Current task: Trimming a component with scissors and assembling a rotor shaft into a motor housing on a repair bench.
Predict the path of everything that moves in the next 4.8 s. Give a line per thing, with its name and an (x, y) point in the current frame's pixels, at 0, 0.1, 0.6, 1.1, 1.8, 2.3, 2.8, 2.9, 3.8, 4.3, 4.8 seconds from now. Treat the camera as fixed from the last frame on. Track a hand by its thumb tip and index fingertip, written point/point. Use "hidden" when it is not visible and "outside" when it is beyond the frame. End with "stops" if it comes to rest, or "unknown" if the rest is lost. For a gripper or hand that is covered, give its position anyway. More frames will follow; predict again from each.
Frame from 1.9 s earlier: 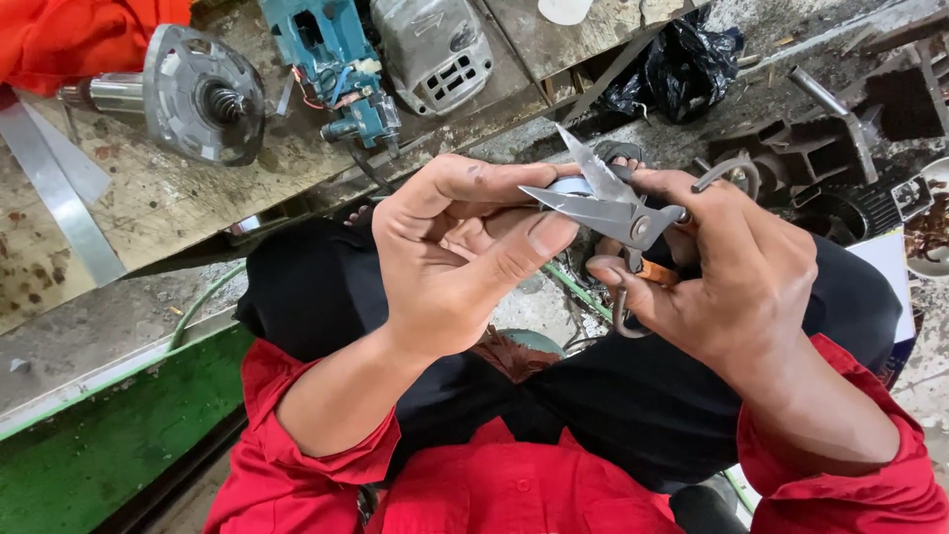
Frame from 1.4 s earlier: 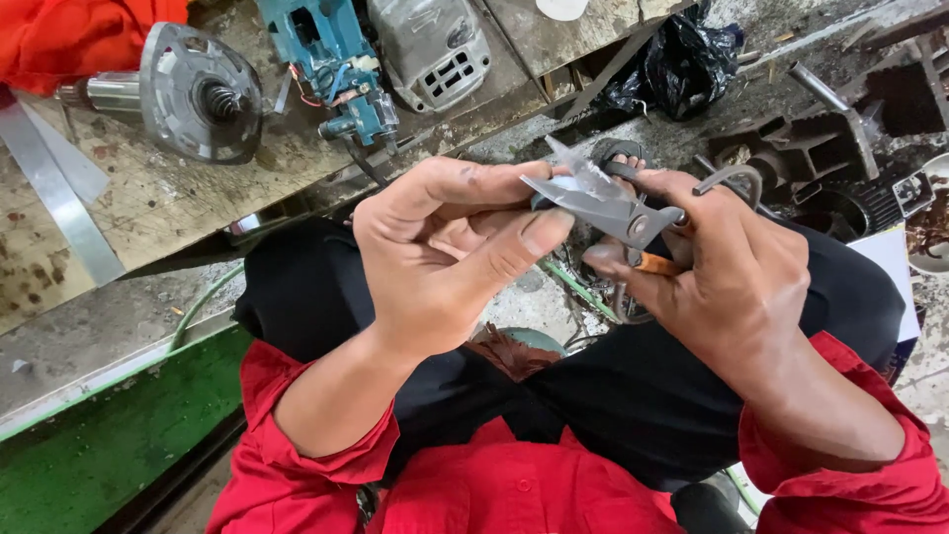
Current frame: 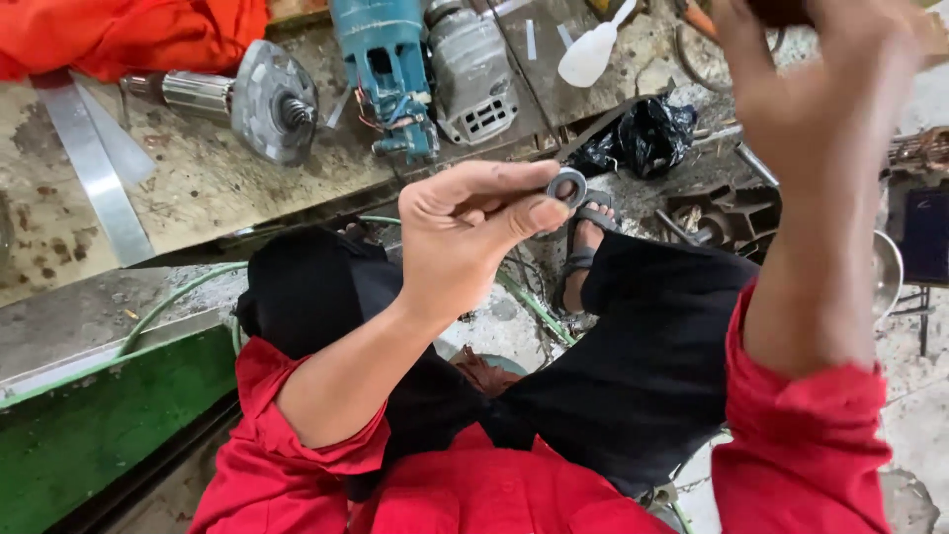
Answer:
small black ring wrapped in pale tape: (566, 188) (564, 193) (596, 230) (596, 221) (558, 185) (721, 116) (733, 111) (735, 113) (638, 205) (654, 206) (658, 230)
motor rotor with metal flange and gear: (230, 98) (230, 98) (230, 98) (230, 98) (230, 98) (230, 98) (230, 98) (230, 98) (315, 154) (477, 179) (485, 246)
left hand: (556, 219)/(543, 172) (551, 223)/(542, 176) (583, 259)/(575, 210) (572, 255)/(558, 177) (557, 214)/(551, 171) outside (304, 1)/(320, 61) (251, 75)/(244, 53) (276, 195)/(283, 52) (454, 230)/(459, 112) (481, 310)/(479, 187)
right hand: (719, 15)/(728, 17) (666, 138)/(666, 107) (602, 264)/(614, 208) (606, 238)/(612, 216) (574, 208)/(582, 190) (743, 133)/(762, 115) (719, 130)/(760, 61) (720, 137)/(747, 69) (621, 244)/(663, 170) (631, 243)/(669, 177) (638, 266)/(667, 207)

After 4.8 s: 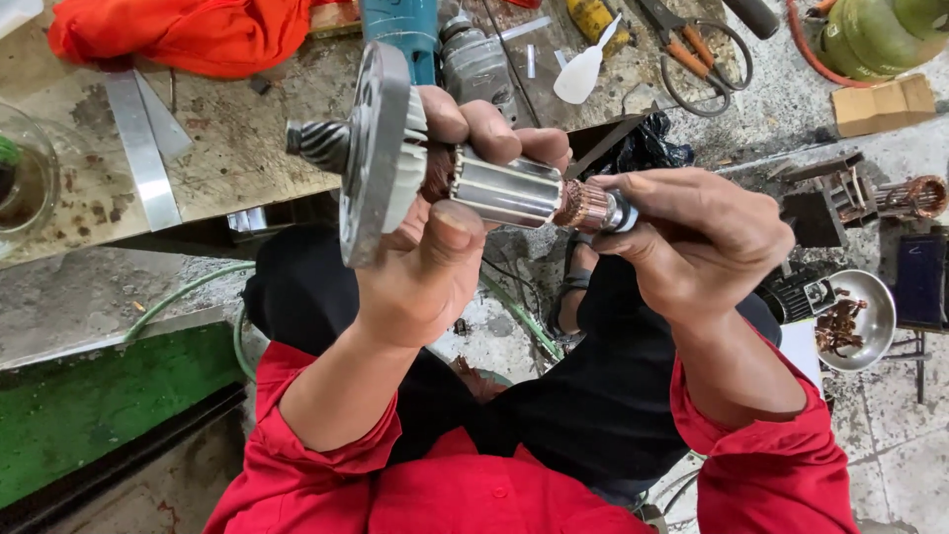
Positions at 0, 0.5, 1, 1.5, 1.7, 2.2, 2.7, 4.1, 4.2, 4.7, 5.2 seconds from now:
small black ring wrapped in pale tape: (623, 211) (583, 278) (525, 271) (542, 287) (542, 307) (538, 307) (533, 306) (514, 214) (517, 214) (522, 284) (522, 250)
motor rotor with metal flange and gear: (463, 177) (482, 154) (474, 149) (451, 183) (451, 184) (438, 249) (435, 193) (382, 168) (371, 191) (422, 173) (393, 174)
left hand: (455, 224)/(461, 133) (472, 159)/(500, 111) (473, 141)/(500, 115) (445, 201)/(476, 168) (423, 201)/(468, 169) (500, 324)/(475, 296) (459, 181)/(483, 232) (360, 133)/(380, 146) (349, 160)/(366, 162) (405, 140)/(463, 213) (350, 128)/(413, 176)
right hand: (604, 240)/(632, 192) (581, 290)/(599, 254) (529, 275)/(552, 253) (533, 295)/(577, 282) (551, 314)/(578, 289) (567, 330)/(562, 310) (551, 307)/(553, 283) (508, 237)/(529, 199) (515, 247)/(531, 195) (535, 267)/(539, 254) (511, 272)/(534, 230)

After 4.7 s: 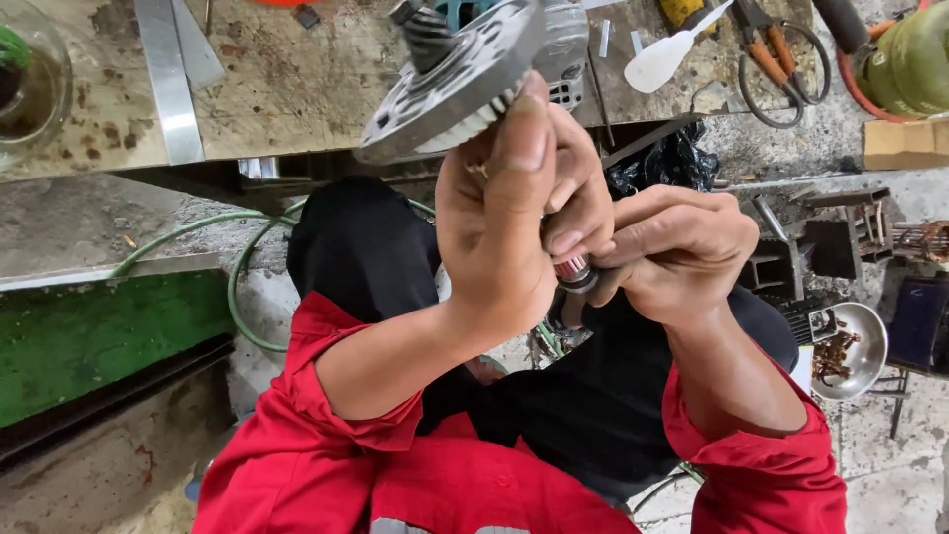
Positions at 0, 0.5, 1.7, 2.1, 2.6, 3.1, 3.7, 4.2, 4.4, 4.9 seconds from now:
small black ring wrapped in pale tape: (580, 280) (587, 244) (591, 220) (596, 201) (669, 187) (654, 197) (647, 213) (649, 217) (645, 223) (645, 238)
motor rotor with metal flange and gear: (500, 144) (461, 140) (437, 176) (415, 208) (493, 167) (476, 192) (564, 131) (549, 123) (543, 123) (556, 116)
left hand: (533, 102)/(559, 197) (463, 79)/(508, 147) (441, 149)/(455, 145) (478, 201)/(464, 172) (516, 182)/(489, 113) (507, 186)/(486, 147) (528, 80)/(579, 93) (503, 77)/(556, 85) (500, 77)/(557, 75) (510, 71)/(572, 65)
right hand: (599, 264)/(602, 250) (572, 265)/(602, 224) (588, 250)/(607, 202) (585, 245)/(624, 167) (651, 222)/(696, 165) (635, 226)/(678, 168) (616, 225)/(698, 192) (623, 247)/(695, 191) (618, 251)/(695, 195) (626, 273)/(676, 202)

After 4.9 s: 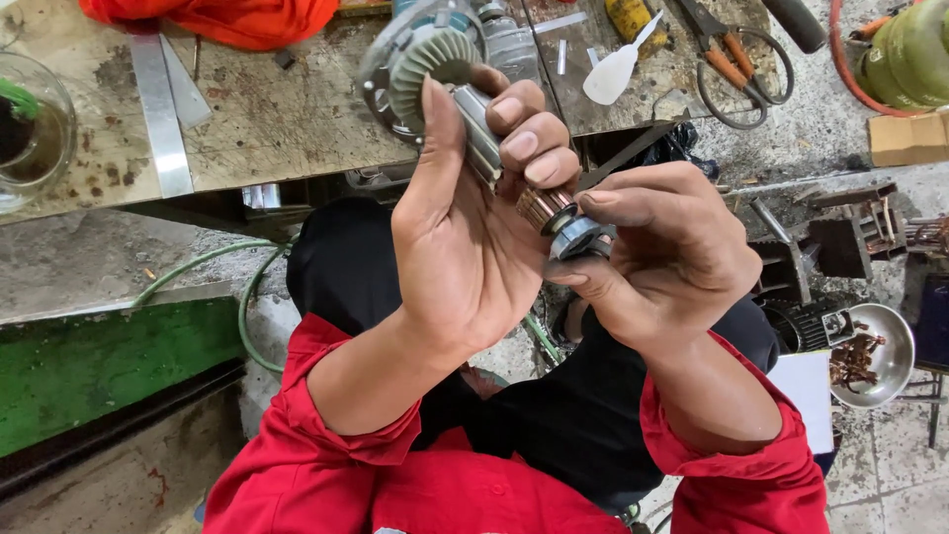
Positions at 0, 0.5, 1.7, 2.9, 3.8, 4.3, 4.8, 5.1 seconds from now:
small black ring wrapped in pale tape: (575, 239) (567, 240) (588, 269) (535, 205) (521, 202) (581, 166) (572, 160) (569, 166)
motor rotor with metal flange and gear: (477, 131) (460, 131) (445, 216) (389, 281) (285, 193) (468, 191) (495, 190) (498, 202)
left hand: (431, 93)/(483, 84) (410, 94)/(466, 79) (461, 203)/(487, 208) (406, 263)/(438, 281) (208, 126)/(292, 197) (459, 179)/(532, 148) (543, 199)/(536, 154) (533, 201)/(524, 162)
right hand: (559, 273)/(603, 203) (568, 265)/(590, 211) (749, 178)/(597, 125) (553, 221)/(523, 175) (550, 213)/(503, 175) (608, 185)/(590, 138) (576, 170)/(584, 145) (570, 171)/(576, 151)

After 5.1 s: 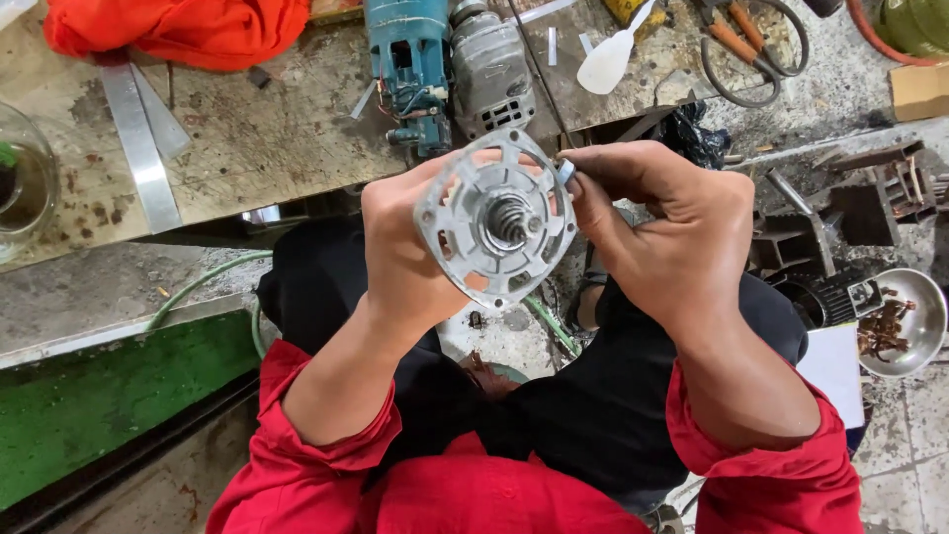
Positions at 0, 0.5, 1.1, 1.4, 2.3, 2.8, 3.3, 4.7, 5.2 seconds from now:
small black ring wrapped in pale tape: (565, 172) (564, 169) (575, 161) (590, 162) (590, 156) (587, 182) (558, 223) (534, 257) (528, 260)
motor rotor with metal flange and gear: (492, 218) (483, 192) (508, 205) (520, 216) (532, 206) (494, 175) (308, 251) (364, 353) (329, 324)
left hand: (529, 214)/(516, 173) (519, 210)/(507, 209) (550, 207)/(535, 171) (563, 212)/(548, 171) (558, 204)/(548, 157) (559, 202)/(538, 149) (300, 241)/(361, 230) (404, 367)/(446, 363) (328, 340)/(407, 349)
right hand: (567, 177)/(572, 156) (575, 181)/(571, 168) (589, 165)/(576, 151) (609, 163)/(585, 147) (593, 159)/(590, 140) (577, 214)/(587, 144) (549, 259)/(577, 206) (524, 281)/(559, 246) (521, 295)/(548, 243)

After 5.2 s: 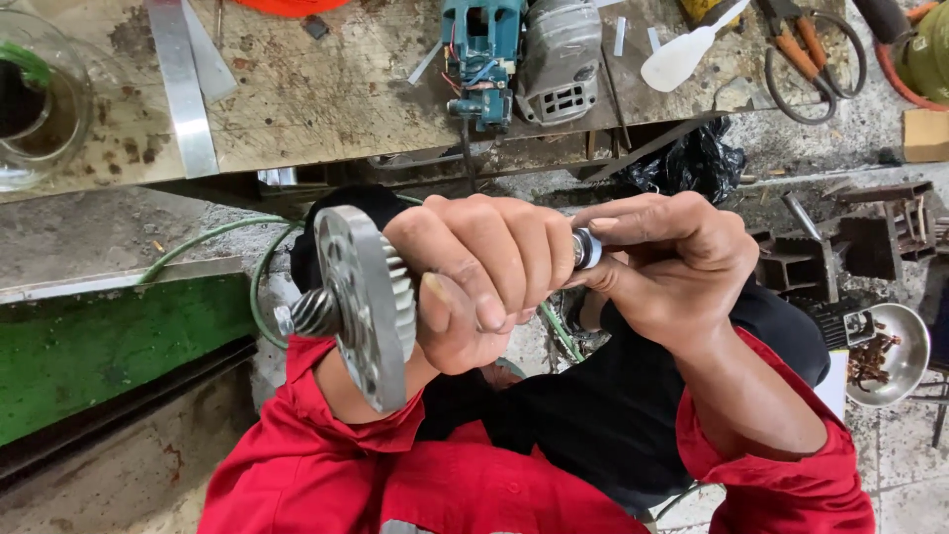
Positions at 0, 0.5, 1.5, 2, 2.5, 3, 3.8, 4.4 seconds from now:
small black ring wrapped in pale tape: (587, 248) (567, 245) (554, 254) (583, 297) (580, 303) (574, 277) (578, 281) (613, 258)
motor rotor with metal flange and gear: (430, 285) (425, 173) (457, 140) (463, 188) (479, 187) (460, 178) (518, 158) (463, 218)
left hand: (443, 299)/(495, 321) (411, 108)/(450, 180) (423, 66)/(450, 127) (466, 147)/(479, 203) (503, 146)/(501, 206) (469, 108)/(480, 183) (551, 104)/(532, 168) (493, 165)/(524, 215)
right hand: (578, 282)/(609, 233) (548, 279)/(584, 219) (537, 288)/(576, 221) (586, 302)/(605, 273) (579, 325)/(594, 286) (584, 291)/(587, 253) (575, 303)/(595, 256) (593, 289)/(631, 222)

